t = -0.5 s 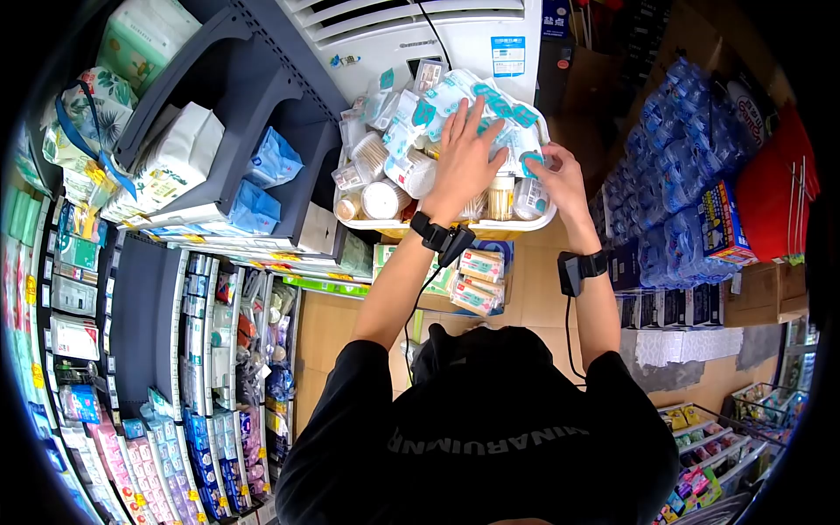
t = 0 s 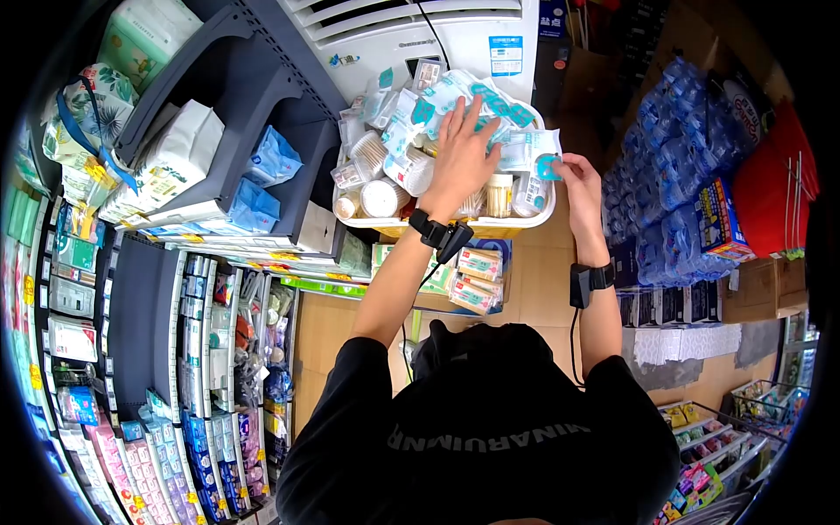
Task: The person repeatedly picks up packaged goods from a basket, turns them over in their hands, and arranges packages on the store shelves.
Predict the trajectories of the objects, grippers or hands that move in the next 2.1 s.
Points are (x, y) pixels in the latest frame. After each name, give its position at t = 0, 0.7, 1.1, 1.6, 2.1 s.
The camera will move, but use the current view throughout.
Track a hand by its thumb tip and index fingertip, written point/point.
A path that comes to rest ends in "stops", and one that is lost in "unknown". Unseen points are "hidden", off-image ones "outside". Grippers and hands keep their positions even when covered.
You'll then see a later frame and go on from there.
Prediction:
white and teal plastic packet: (530, 154) (559, 163) (549, 174) (511, 219) (398, 268)
left hand: (499, 147)/(499, 122) (496, 151)/(496, 127) (498, 154)/(499, 133) (455, 213)/(486, 209) (366, 283)/(377, 269)
right hand: (555, 164)/(557, 158) (590, 174)/(591, 171) (586, 177)/(585, 173) (547, 198)/(544, 189) (423, 274)/(419, 260)

